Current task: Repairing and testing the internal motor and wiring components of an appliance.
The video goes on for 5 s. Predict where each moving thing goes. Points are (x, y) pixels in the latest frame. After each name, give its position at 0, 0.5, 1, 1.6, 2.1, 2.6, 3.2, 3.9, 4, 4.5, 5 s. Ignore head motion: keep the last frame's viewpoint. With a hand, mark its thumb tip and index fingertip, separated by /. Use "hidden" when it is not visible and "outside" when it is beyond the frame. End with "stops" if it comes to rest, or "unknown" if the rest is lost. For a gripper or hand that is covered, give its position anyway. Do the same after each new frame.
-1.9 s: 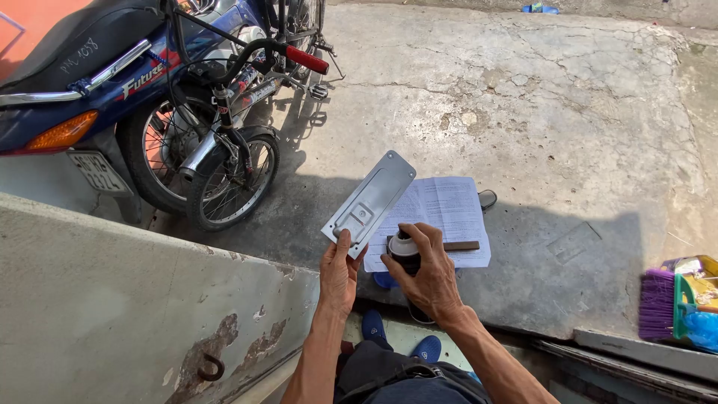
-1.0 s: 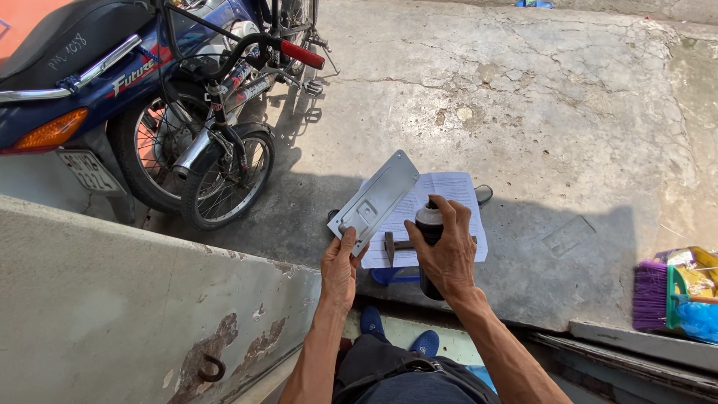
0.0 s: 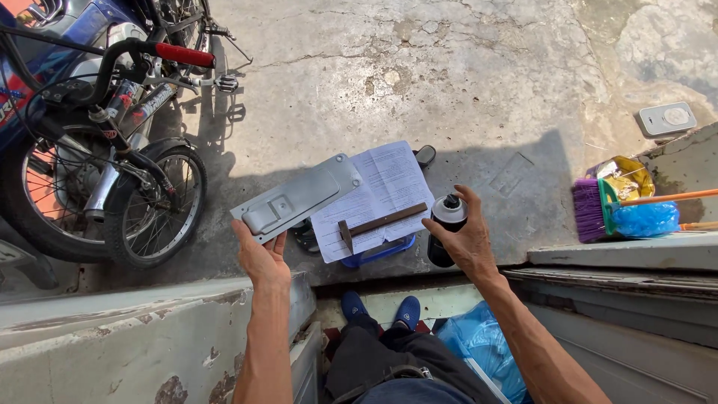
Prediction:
silver metal cover plate: (297, 198) (298, 196) (349, 194) (484, 294) (567, 348) (546, 384) (487, 381) (414, 354) (406, 322) (393, 192) (388, 206)
black spray paint can: (447, 230) (410, 190) (389, 164) (364, 132) (364, 132) (364, 132) (364, 132) (364, 132) (364, 132) (461, 194) (518, 227)
left hand: (234, 224)/(253, 214) (242, 223)/(257, 216) (270, 185)/(296, 188) (468, 186)/(461, 208) (474, 327)/(524, 322) outside/(516, 387) (435, 396)/(472, 376) (373, 376)/(398, 351) (367, 344)/(389, 321) (367, 213)/(382, 195) (363, 222)/(379, 205)
right hand: (425, 225)/(458, 186) (393, 198)/(411, 159) (479, 196)/(457, 199) (574, 257)/(486, 247) (707, 357)/(575, 298) (698, 403)/(556, 334) (604, 367)/(504, 331) (476, 313)/(509, 275) (462, 280)/(498, 242) (450, 202)/(470, 176) (558, 195)/(555, 163)

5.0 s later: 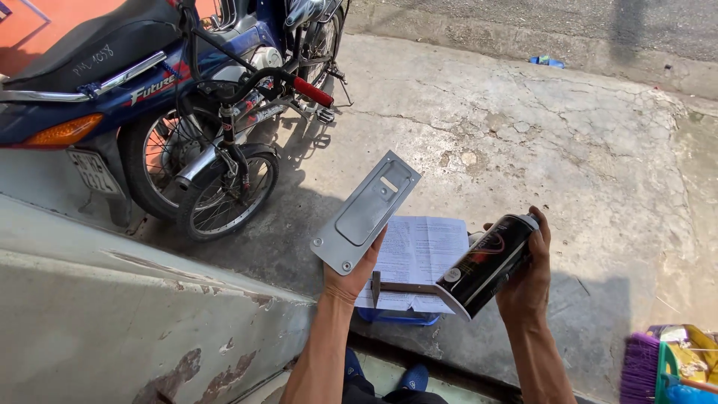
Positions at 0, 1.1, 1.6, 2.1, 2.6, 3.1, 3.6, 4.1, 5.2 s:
silver metal cover plate: (366, 212) (367, 245) (353, 246) (348, 229) (345, 233) (333, 230) (324, 230) (320, 234) (266, 206)
black spray paint can: (488, 265) (420, 263) (427, 250) (414, 272) (420, 284) (435, 292) (428, 277) (402, 280) (373, 199)
left hand: (337, 222)/(357, 209) (338, 262)/(357, 246) (329, 257)/(348, 241) (321, 239)/(340, 223) (318, 241)/(338, 229) (301, 239)/(320, 228) (301, 242)/(318, 231) (296, 245)/(313, 233) (235, 205)/(259, 201)
right hand: (531, 233)/(534, 206) (376, 265)/(390, 227) (387, 230)/(407, 194) (373, 264)/(389, 227) (383, 270)/(399, 233) (405, 277)/(424, 237) (396, 260)/(418, 227) (370, 267)/(388, 230) (339, 173)/(360, 142)

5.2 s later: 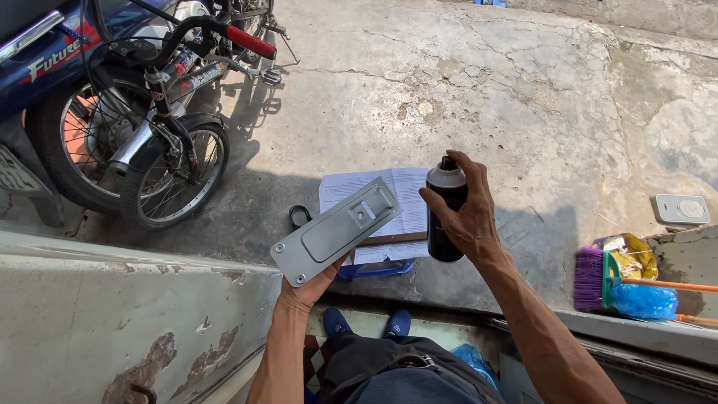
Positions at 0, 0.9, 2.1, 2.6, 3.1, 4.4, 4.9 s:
silver metal cover plate: (337, 231) (265, 106) hidden hidden hidden hidden hidden
black spray paint can: (447, 211) (332, 100) (273, 177) (165, 285) (86, 312) outside outside
left hand: (305, 234)/(327, 225) (227, 102)/(242, 110) unknown
right hand: (423, 196)/(446, 159) (328, 115)/(366, 83) (242, 185)/(304, 193) (167, 258)/(221, 316) (103, 276)/(107, 369) outside outside

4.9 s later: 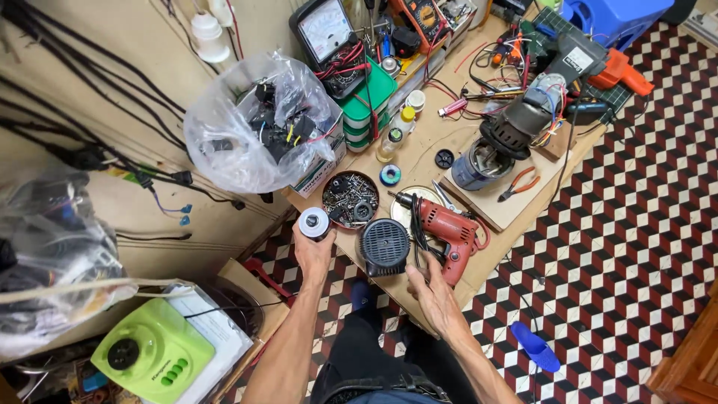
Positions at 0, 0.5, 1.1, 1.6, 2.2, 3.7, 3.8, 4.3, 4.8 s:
black spray paint can: (315, 226) (320, 203) (311, 187) (318, 196) stops
left hand: (334, 230)/(307, 216) (338, 206)/(314, 191) (332, 194)/(282, 189) (354, 240)/(324, 228) (399, 242)/(343, 232) (537, 147)/(488, 119) (531, 145)/(484, 116) (527, 142)/(489, 115) (527, 151)/(488, 115)
right hand: (411, 268)/(424, 251) (398, 265)/(413, 249) (424, 300)/(435, 285) (420, 300)/(425, 283) (483, 299)/(477, 280) (586, 96)/(566, 96) (589, 89)/(568, 90) (562, 114)/(546, 119) (550, 180)/(538, 187)

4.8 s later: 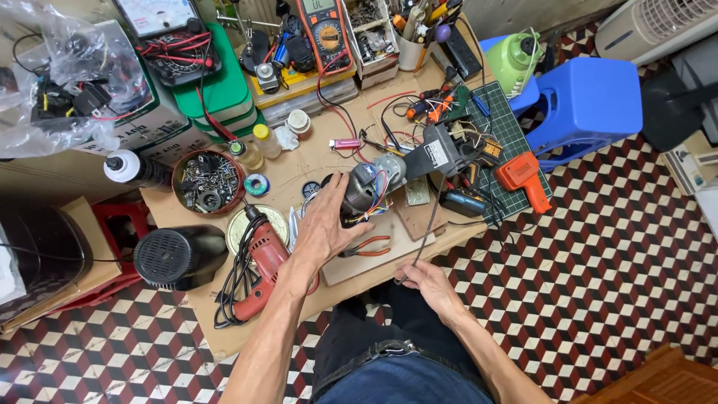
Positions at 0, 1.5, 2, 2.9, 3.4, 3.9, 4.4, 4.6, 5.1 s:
fan motor assembly with black base and wiring: (408, 167) (439, 164) (439, 164) (439, 164) (439, 164) (439, 164) (439, 164) (430, 167) (431, 165)
left hand: (368, 229)/(344, 173) (521, 182)/(504, 171) (495, 158)/(463, 141) (462, 133)/(460, 136) (459, 137)/(454, 134) (430, 237)/(439, 241) (346, 246)/(327, 243) (324, 241)/(308, 238) (310, 236)/(307, 228)
right hand: (406, 267)/(397, 268) (486, 142)/(481, 134) (483, 125)/(476, 126) (485, 119)/(474, 125) (498, 139)/(485, 143) (525, 142)/(514, 135) (413, 193)/(401, 198) (412, 174)/(404, 173) (436, 168)/(425, 170)

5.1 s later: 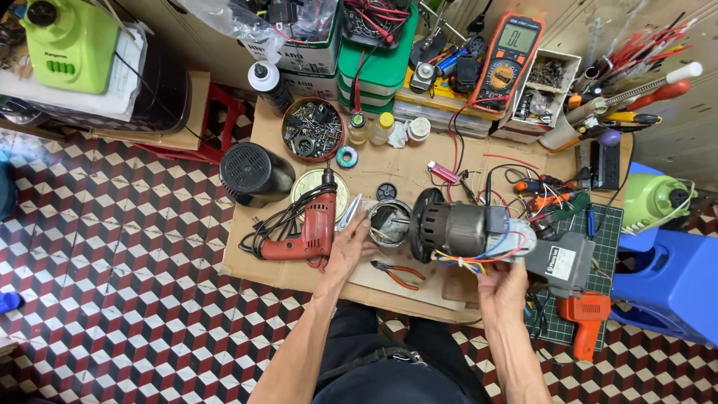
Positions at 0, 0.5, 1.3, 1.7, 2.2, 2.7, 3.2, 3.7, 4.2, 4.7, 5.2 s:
fan motor assembly with black base and wiring: (518, 245) (464, 227) (483, 231) (473, 232) (467, 238) (472, 253) (463, 250) (465, 244) stops
left hand: (365, 223)/(365, 213) (346, 218)/(361, 218) (368, 186)/(380, 193) (361, 189)/(372, 198) (363, 198)/(376, 208) (364, 214)/(379, 217) (360, 216)/(374, 217) (362, 220)/(376, 219) (344, 231)/(357, 224) (348, 253)/(360, 243) (467, 311)/(443, 286)
right hand: (517, 246)/(503, 240) (455, 221)/(462, 217) (453, 226)/(438, 228) (449, 233)/(436, 231) (439, 251)/(433, 245) (463, 303)/(442, 257) (439, 254)/(437, 255) (436, 258)/(441, 253) (441, 318)/(428, 304) (489, 319)/(477, 326) (656, 325)/(629, 316)

